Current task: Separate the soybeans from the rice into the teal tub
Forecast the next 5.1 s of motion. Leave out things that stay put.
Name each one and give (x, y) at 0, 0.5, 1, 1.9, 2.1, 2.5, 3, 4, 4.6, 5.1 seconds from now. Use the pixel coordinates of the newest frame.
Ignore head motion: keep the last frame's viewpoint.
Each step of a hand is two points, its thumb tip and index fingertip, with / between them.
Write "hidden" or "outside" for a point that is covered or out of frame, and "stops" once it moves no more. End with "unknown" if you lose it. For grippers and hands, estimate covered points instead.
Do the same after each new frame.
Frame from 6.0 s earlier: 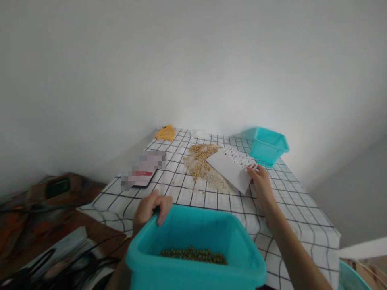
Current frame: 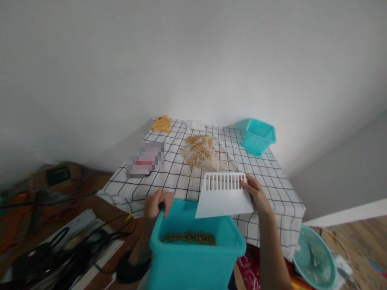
large teal plastic tub: (195, 243) (193, 243) (193, 242) (193, 238) stops
white slotted plastic divider: (224, 194) (242, 168) (244, 166) (239, 164) (236, 161) (231, 161) (232, 163) (239, 160) (235, 164) (239, 163)
right hand: (241, 181)/(239, 178) (255, 172)/(254, 172) (254, 173)/(254, 171) (248, 167)/(251, 167) (246, 166)/(249, 165) (240, 166)/(243, 166) (242, 168)/(244, 167) (250, 168)/(250, 168) stops

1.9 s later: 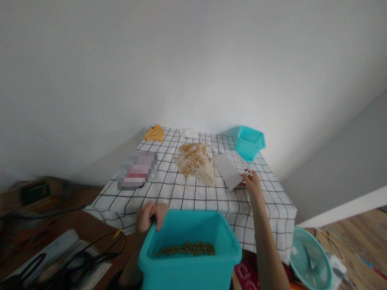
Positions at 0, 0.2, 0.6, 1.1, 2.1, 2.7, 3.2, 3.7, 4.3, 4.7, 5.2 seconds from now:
white slotted plastic divider: (232, 170) (230, 167) (225, 168) (226, 169) (233, 166) (228, 170) (232, 169) (230, 170) stops

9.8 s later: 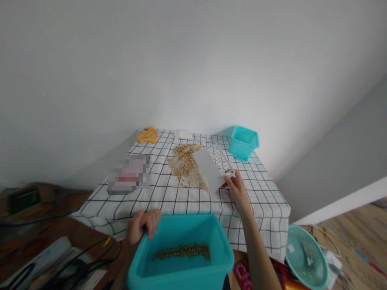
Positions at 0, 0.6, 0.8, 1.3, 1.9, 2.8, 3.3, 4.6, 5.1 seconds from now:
large teal plastic tub: (181, 253) (181, 253) (182, 253) (182, 253) (183, 255) (188, 255) stops
white slotted plastic divider: (213, 168) (226, 168) (221, 169) (213, 178) (213, 178) (214, 180) (219, 181) hidden hidden
left hand: (142, 209)/(149, 241) (142, 210)/(149, 241) (142, 210)/(149, 241) (143, 210)/(149, 242) (144, 208)/(149, 241) (151, 202)/(156, 232) (151, 204)/(157, 234) (150, 203)/(156, 234) (149, 202)/(156, 234)
right hand: (225, 177)/(226, 172) (235, 174)/(237, 174) (235, 176)/(235, 175) (229, 180)/(229, 178) (231, 179)/(231, 180) (232, 181)/(232, 182) (237, 182)/(237, 185) unknown

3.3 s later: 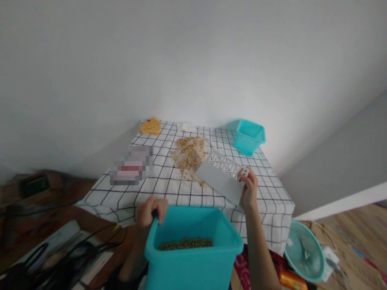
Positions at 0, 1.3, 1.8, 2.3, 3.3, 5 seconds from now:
white slotted plastic divider: (222, 176) hidden hidden hidden (225, 185) hidden

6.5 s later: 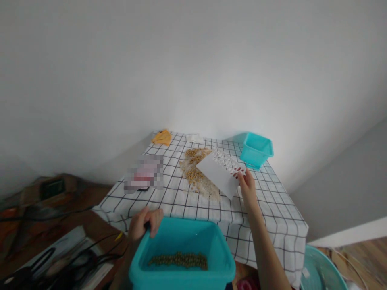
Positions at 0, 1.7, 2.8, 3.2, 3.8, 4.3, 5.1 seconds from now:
large teal plastic tub: (183, 257) hidden (186, 260) (187, 252) (185, 238) (183, 235) (184, 234)
white slotted plastic divider: (221, 172) (226, 164) (200, 161) (197, 162) stops
right hand: (238, 172)/(236, 173) (240, 172)/(238, 170) (215, 152)/(215, 156) (213, 153)/(213, 157) stops

